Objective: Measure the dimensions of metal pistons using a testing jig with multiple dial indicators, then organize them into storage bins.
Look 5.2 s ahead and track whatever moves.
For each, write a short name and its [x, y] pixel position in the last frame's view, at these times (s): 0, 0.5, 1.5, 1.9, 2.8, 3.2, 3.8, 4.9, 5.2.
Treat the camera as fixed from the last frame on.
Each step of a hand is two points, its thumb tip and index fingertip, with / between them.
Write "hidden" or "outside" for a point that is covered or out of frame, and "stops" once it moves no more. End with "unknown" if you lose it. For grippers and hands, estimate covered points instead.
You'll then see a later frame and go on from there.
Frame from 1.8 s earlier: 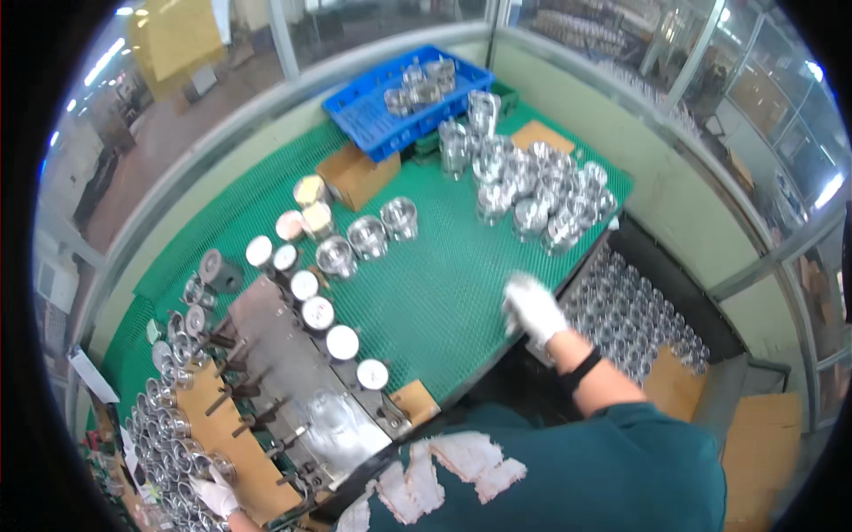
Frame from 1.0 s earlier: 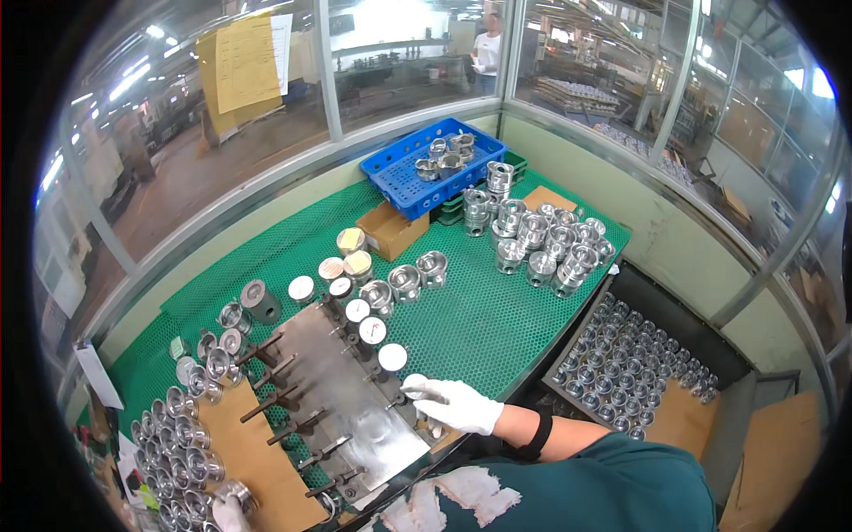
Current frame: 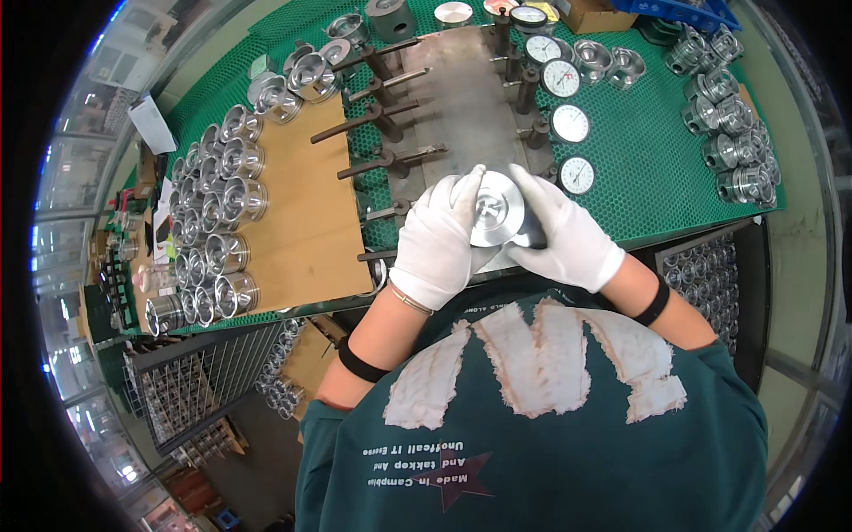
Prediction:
shiny metal piston: [491, 210] [501, 204] [496, 180] [492, 177] [496, 180] [498, 180] [663, 106] [661, 78] [661, 78]
left hand: [493, 240]/[479, 170] [504, 230]/[497, 161] [505, 215]/[489, 138] [456, 213]/[452, 133] [504, 218]/[485, 139] [504, 218]/[486, 141] [463, 235]/[463, 209] [375, 266]/[361, 248] [251, 291]/[233, 286]
right hand: [515, 238]/[514, 169] [526, 257]/[526, 211] [520, 249]/[522, 201] [532, 232]/[528, 194] [519, 248]/[524, 200] [522, 250]/[526, 200] [670, 124]/[660, 114] [655, 134]/[650, 129] [627, 208]/[640, 181]

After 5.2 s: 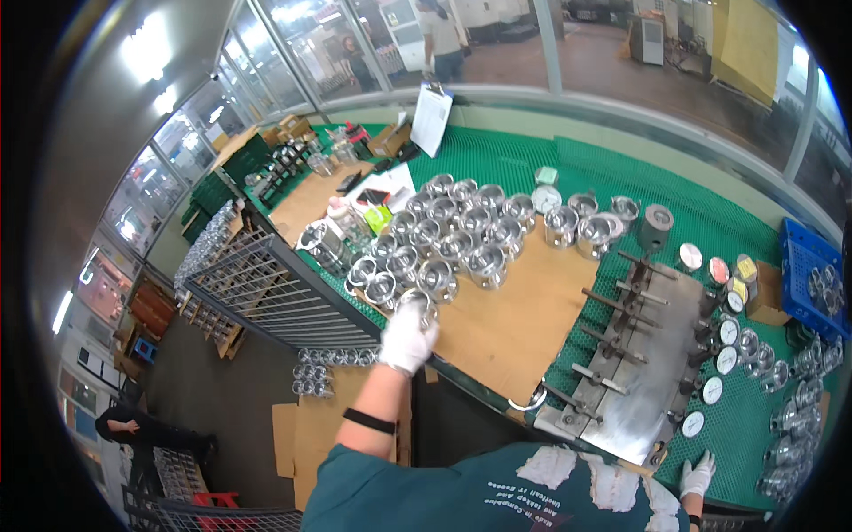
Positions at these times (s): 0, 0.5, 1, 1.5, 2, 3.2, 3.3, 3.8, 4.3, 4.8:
shiny metal piston: [362, 274] [362, 274] [362, 274] [362, 274] [362, 274] [349, 262] [348, 262] [348, 265] [337, 256] [367, 271]
shiny metal piston: [418, 309] [422, 309] [421, 309] [429, 318] [504, 362] [528, 357] stops
shiny metal piston: [437, 279] [437, 279] [437, 279] [441, 277] [519, 318] [547, 317] stops
shiny metal piston: [405, 262] [405, 262] [405, 261] [407, 268] [483, 298] [508, 297] stops
shiny metal piston: [383, 290] [381, 280] [404, 296] [430, 313] [459, 331] [489, 333] stops
left hand: [436, 322]/[423, 303] [418, 301]/[411, 264] [417, 302]/[414, 254] [423, 303]/[426, 288] [497, 342]/[501, 328] [401, 281]/[405, 253] [403, 282]/[407, 254] [406, 282]/[410, 254] [397, 279]/[398, 252] [374, 275]/[390, 260]
right hand: [689, 466]/[711, 451] [668, 467]/[698, 458] [664, 465]/[697, 457] [664, 463]/[696, 458] [669, 468]/[699, 457] [645, 427]/[675, 420] [644, 406]/[673, 394] [620, 344]/[637, 325] [604, 367]/[619, 348] [554, 450]/[572, 436]

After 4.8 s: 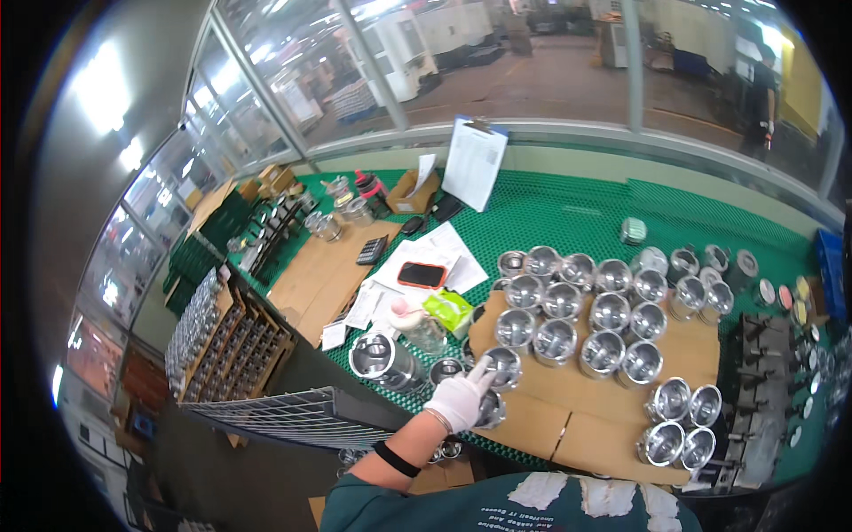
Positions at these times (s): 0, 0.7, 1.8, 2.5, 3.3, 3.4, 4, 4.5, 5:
shiny metal piston: [486, 408] [509, 426] [618, 466] [775, 469] [747, 458] [748, 457] [744, 439] stops
shiny metal piston: [501, 367] [514, 380] [627, 407] stops
left hand: [478, 399]/[494, 375] [509, 402]/[509, 392] [622, 460]/[630, 445] [771, 472]/[773, 436] [748, 477]/[776, 437] [750, 475]/[779, 433] [753, 461]/[777, 411] [754, 458]/[778, 409] [759, 456]/[781, 410]
right hand: [662, 499]/[674, 481] [681, 526]/[682, 510] [725, 521]/[713, 520] [772, 493]/[776, 438] [754, 475]/[778, 435] [758, 474]/[782, 433] [757, 480]/[755, 457] stops

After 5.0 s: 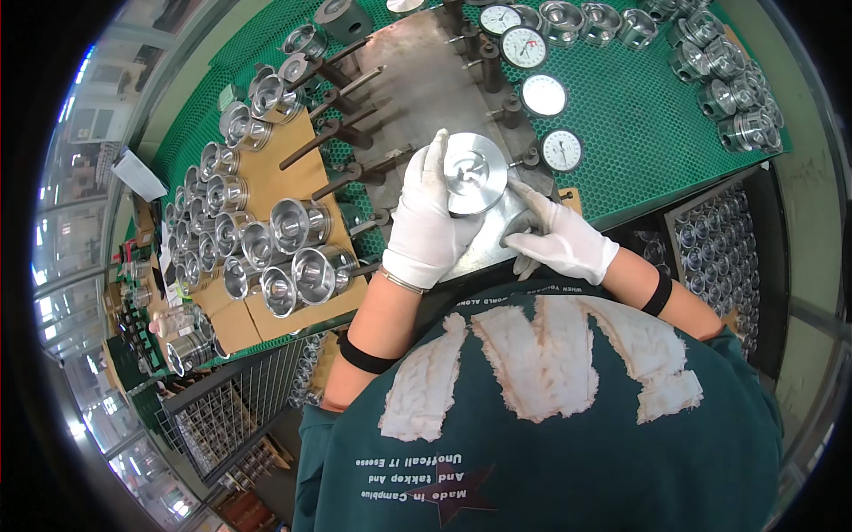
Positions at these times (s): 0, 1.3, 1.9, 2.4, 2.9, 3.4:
shiny metal piston: [470, 173] [664, 56] stops
shiny metal piston: [321, 273] [323, 313] [471, 218] [472, 209] [477, 201] [472, 185]
left hand: [483, 207]/[441, 132] [342, 310]/[327, 316] [459, 274]/[463, 258] [485, 238]/[451, 177] [491, 232]/[454, 167] [489, 222]/[446, 150]
right hand: [511, 244]/[510, 186] [663, 93]/[667, 83] [486, 268]/[463, 166] [504, 240]/[495, 168] [511, 244]/[508, 198] [510, 252]/[506, 193]

